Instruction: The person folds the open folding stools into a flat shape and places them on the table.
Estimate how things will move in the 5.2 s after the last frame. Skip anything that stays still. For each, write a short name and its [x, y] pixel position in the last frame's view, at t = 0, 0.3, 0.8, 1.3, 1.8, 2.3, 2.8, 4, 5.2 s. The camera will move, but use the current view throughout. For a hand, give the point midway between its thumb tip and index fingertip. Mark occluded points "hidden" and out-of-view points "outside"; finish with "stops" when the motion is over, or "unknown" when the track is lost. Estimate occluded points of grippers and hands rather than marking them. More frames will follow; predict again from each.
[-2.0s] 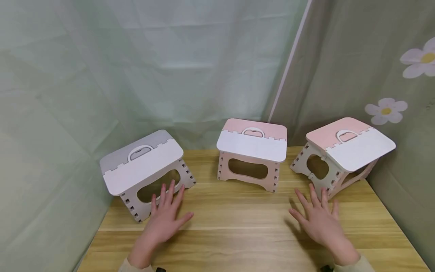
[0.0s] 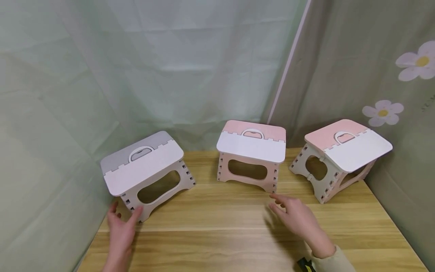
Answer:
gray and white folding stool: [147, 174] [147, 174] [147, 173] [147, 173] [147, 174] [149, 174] [153, 173] [162, 177] [164, 178]
left hand: [118, 204] [122, 202] [126, 201] [130, 198] [130, 199] [127, 198] [128, 193] [136, 194] [140, 202]
right hand: [262, 200] [261, 199] [260, 200] [258, 201] [254, 201] [245, 200] [224, 197] [198, 188] [187, 197]

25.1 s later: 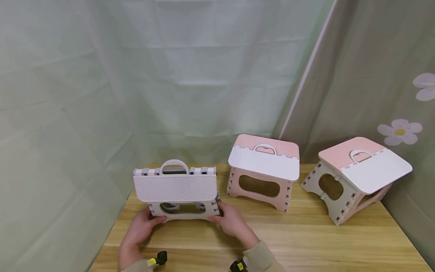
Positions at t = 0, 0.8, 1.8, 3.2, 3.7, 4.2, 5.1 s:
left hand: [157, 214] [154, 209] [153, 205] [153, 203] [149, 203] [145, 202] [138, 200]
right hand: [202, 212] [208, 216] [207, 212] [205, 213] [202, 213] [196, 217] [192, 219]

